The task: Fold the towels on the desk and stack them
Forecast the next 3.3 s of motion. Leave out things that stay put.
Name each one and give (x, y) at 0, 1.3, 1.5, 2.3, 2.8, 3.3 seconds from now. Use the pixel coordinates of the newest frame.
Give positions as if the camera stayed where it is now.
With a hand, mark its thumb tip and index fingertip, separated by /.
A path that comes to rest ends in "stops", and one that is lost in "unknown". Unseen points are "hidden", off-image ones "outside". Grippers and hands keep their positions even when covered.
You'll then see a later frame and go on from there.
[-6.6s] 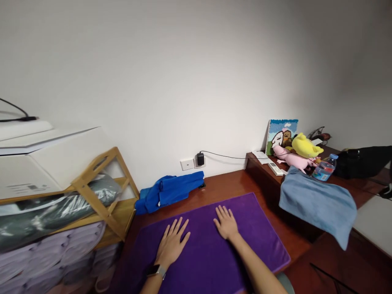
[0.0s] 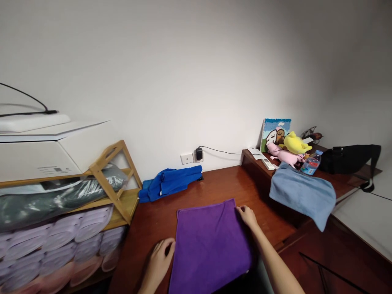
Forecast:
right hand: (238, 207)/(238, 210) (229, 223)/(229, 212) (226, 221)/(226, 211) (212, 212)/(213, 203) (224, 202)/(225, 194) (216, 209)/(217, 201)

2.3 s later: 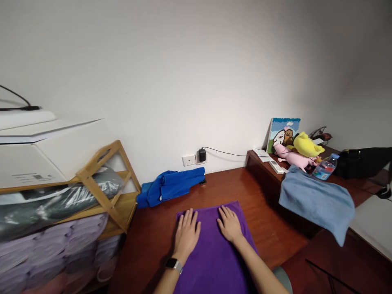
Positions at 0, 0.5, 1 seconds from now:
right hand: (216, 218)/(217, 208) (228, 206)/(229, 197) (220, 215)/(221, 205)

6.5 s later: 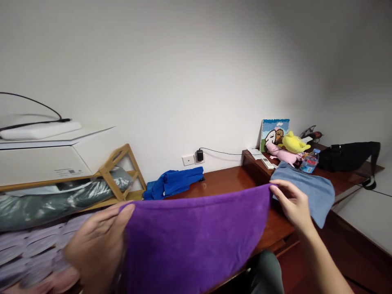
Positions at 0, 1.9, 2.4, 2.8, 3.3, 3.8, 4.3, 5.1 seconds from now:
purple towel: (196, 241) (209, 238) (209, 237) (209, 241) (207, 236) stops
right hand: (272, 187)/(270, 183) (246, 248)/(248, 254) (247, 242)/(252, 246) (250, 247)/(251, 250) (198, 209)/(199, 200) (222, 198)/(225, 190) (226, 205)/(228, 197) (229, 225)/(231, 214)

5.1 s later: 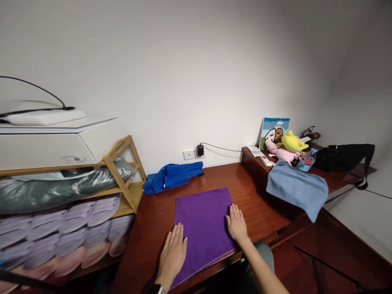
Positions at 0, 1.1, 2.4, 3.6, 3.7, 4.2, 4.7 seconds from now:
left hand: (187, 238)/(184, 225) (186, 238)/(181, 226) (193, 204)/(193, 196) (197, 242)/(197, 225) (198, 243)/(199, 227) (176, 234)/(177, 226) (181, 196)/(178, 200)
right hand: (226, 216)/(229, 206) (233, 211)/(236, 203) (200, 199)/(203, 191) (213, 229)/(214, 214) (208, 234)/(209, 218) (230, 216)/(228, 210) (222, 187)/(223, 189)

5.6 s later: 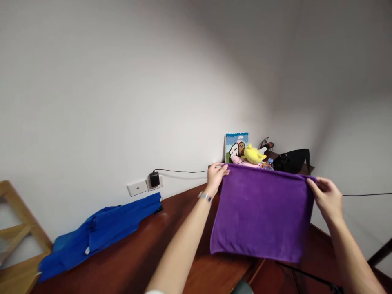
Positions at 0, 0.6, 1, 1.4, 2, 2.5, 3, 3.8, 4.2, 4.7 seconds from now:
royal blue towel: (107, 229) (107, 229) (107, 229) (103, 234) (49, 188) outside outside outside outside outside
left hand: (229, 165)/(226, 165) outside outside outside outside outside outside/(71, 288) outside outside outside
right hand: (306, 180)/(310, 179) (218, 234)/(214, 235) (123, 257)/(119, 259) (91, 239)/(103, 237) (74, 174)/(75, 176) (43, 162)/(56, 167) (104, 189)/(127, 189) (262, 201)/(261, 201) (215, 223)/(217, 229) (212, 245)/(211, 236)

